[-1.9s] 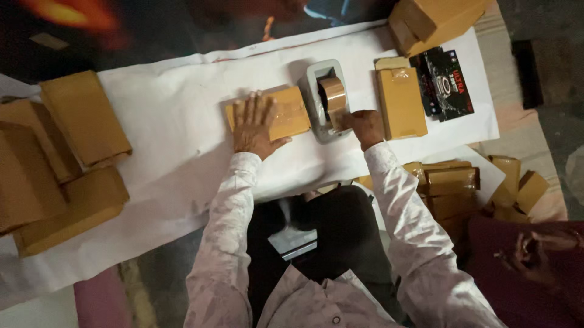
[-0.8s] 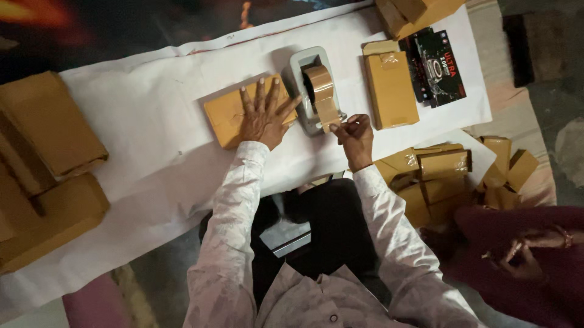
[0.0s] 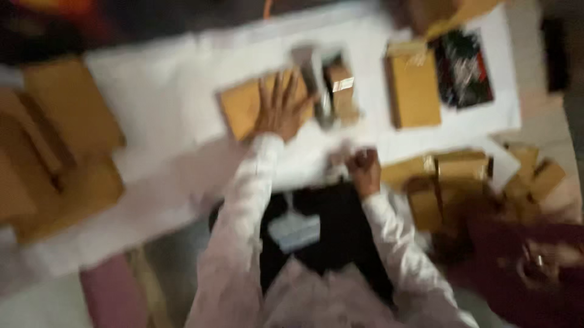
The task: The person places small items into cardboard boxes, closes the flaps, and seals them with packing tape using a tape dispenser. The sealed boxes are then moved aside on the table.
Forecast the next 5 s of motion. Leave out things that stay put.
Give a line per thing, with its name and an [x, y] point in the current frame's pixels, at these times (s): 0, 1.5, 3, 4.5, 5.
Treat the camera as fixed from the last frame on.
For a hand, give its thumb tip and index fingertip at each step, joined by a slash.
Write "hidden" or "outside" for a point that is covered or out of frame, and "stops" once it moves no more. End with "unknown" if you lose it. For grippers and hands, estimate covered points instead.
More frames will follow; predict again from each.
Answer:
strip of brown packing tape: [341, 166] [266, 113] [256, 111] [261, 110] [265, 113]
left hand: [300, 119]/[313, 90] [303, 111]/[305, 91] [251, 144]/[230, 92] [241, 106]/[230, 91] [248, 103]/[236, 110]
right hand: [341, 140]/[349, 131] [253, 138]/[262, 96] [266, 138]/[281, 73] [271, 100]/[282, 73] [266, 82]/[282, 53]

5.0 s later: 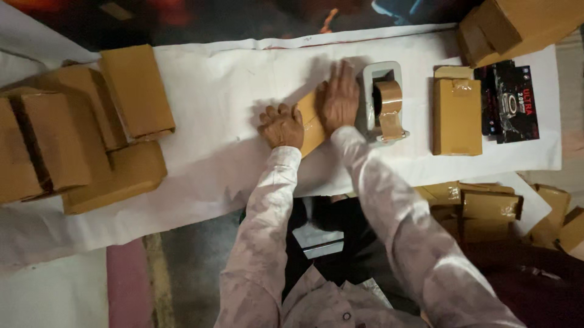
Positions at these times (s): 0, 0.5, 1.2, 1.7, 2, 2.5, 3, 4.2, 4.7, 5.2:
taped brown cardboard box: [309, 122] [307, 124] [307, 121] [308, 130] [300, 126] [293, 124] [294, 122] [342, 148] outside outside
left hand: [295, 110]/[282, 115] [287, 126]/[275, 122] [296, 96]/[291, 81] [292, 91]/[276, 91] [273, 113]/[256, 110] [279, 109]/[263, 111] [276, 107]/[263, 112] [258, 136]/[253, 135] [274, 136]/[257, 131] [273, 138]/[254, 133]
right hand: [316, 93]/[336, 68] [307, 120]/[318, 93] [300, 86]/[312, 72] [292, 174]/[314, 128] [307, 130]/[320, 98] [288, 130]/[297, 104] [290, 106]/[302, 92] [368, 150]/[363, 138] [511, 29]/[502, 26] outside/[533, 6]

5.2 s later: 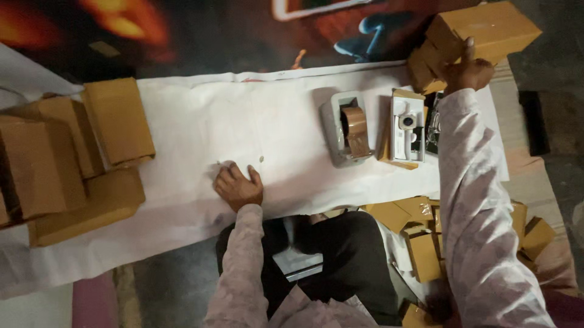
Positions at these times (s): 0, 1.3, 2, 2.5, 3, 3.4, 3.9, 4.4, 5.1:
taped brown cardboard box: [484, 35] [499, 60] stops
white tray with smartwatch: [408, 128] [423, 137] [280, 165] stops
black ULTRA smartwatch box: [434, 123] [434, 123] [434, 123] [453, 119] [475, 123] [410, 131] [388, 127] stops
slim cardboard box with end flap: [387, 132] [387, 132] [387, 132] [387, 132] [387, 132] [387, 132] [387, 132] [387, 132] [418, 117]
left hand: [250, 167]/[231, 163] [252, 168]/[234, 164] [238, 170]/[232, 165] [242, 168]/[234, 163] stops
right hand: [471, 37]/[465, 50] [397, 157]/[440, 131] [287, 193]/[288, 157] [427, 132]/[461, 124] [481, 119]/[480, 136] [427, 127]/[430, 137] [444, 130]/[458, 132] [458, 131]/[468, 132] [404, 129]/[420, 120]

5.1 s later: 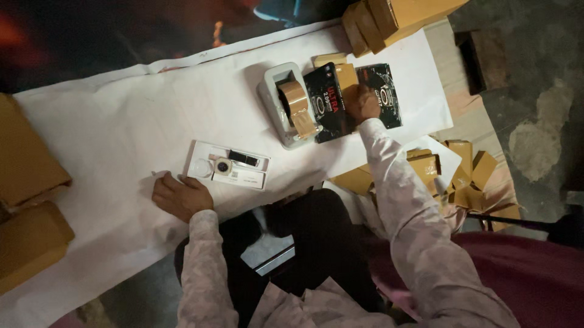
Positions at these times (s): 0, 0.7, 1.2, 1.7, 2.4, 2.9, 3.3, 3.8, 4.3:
white tray with smartwatch: [228, 166] [228, 166] [228, 166] [228, 166] [228, 166] [220, 166] [225, 140] [360, 100] [409, 86]
slim cardboard box with end flap: [346, 87] [382, 80] [417, 94] [357, 84] [327, 75] stops
right hand: [347, 98]/[360, 85] [379, 92]/[394, 85] [428, 98]/[421, 95] [369, 94]/[378, 77] [313, 133]/[316, 124] [230, 198]/[230, 153] [229, 168]/[241, 134] [352, 131]/[382, 96] [400, 101]/[425, 86]

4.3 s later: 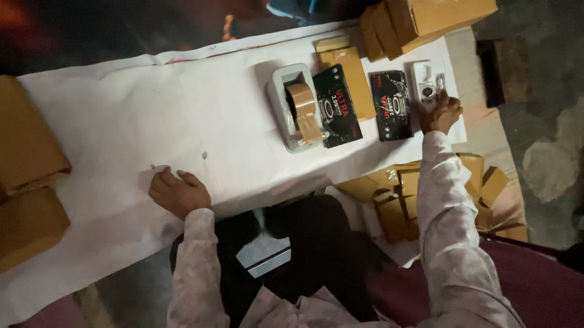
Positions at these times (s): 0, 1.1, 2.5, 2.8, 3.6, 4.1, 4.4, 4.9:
black ULTRA smartwatch box: [338, 106] [338, 106] [132, 147] [123, 146] stops
black ULTRA smartwatch box: [391, 105] [184, 150] [142, 174] stops
slim cardboard box with end flap: [351, 77] [351, 77] [351, 77] [340, 77] [332, 86] stops
open brown cardboard box: hidden hidden hidden hidden outside outside outside [234, 163]
left hand: [180, 172]/[169, 169] [177, 177]/[167, 170] [178, 181]/[142, 172] [176, 180]/[138, 171] [77, 190]/[32, 188] outside outside [227, 191]/[226, 177]
right hand: [416, 104]/[444, 90] [199, 178]/[221, 132] [300, 134]/[298, 128] [329, 111]/[361, 84] [321, 172]/[335, 153] [299, 181]/[298, 171] [298, 183]/[296, 177] [263, 206]/[259, 180]

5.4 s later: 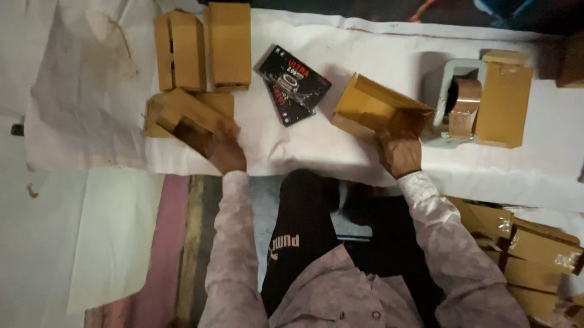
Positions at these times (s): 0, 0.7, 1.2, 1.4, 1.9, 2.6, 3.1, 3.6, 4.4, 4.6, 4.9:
black ULTRA smartwatch box: [294, 78] [294, 78] [301, 75] [291, 73] [345, 62] [380, 100] [355, 88] [361, 83] [358, 99] [355, 98] [363, 103]
open brown cardboard box: [381, 113] [386, 110] [384, 97] [382, 97] [379, 101] [391, 103] [356, 85] [356, 85] [366, 101] [362, 97] [360, 102]
open brown cardboard box: [190, 123] [168, 105] [209, 59] stops
left hand: [231, 137]/[223, 127] [186, 106]/[180, 114] [299, 91]/[306, 66] [306, 94]/[324, 74] [359, 101]/[330, 27] [374, 141]/[386, 75] [363, 108]/[386, 64] [355, 82]/[348, 69] [386, 119]/[399, 108] [375, 111]/[386, 106] [350, 106]/[336, 80]
right hand: [381, 145]/[384, 141] [379, 138]/[386, 133] [389, 126]/[393, 127] [393, 124]/[388, 116] [389, 128]/[383, 124] [390, 132]/[397, 124] [398, 127]/[408, 122] [392, 130]/[406, 99] [393, 130]/[405, 113] [391, 128]/[403, 111] [384, 131]/[402, 105]

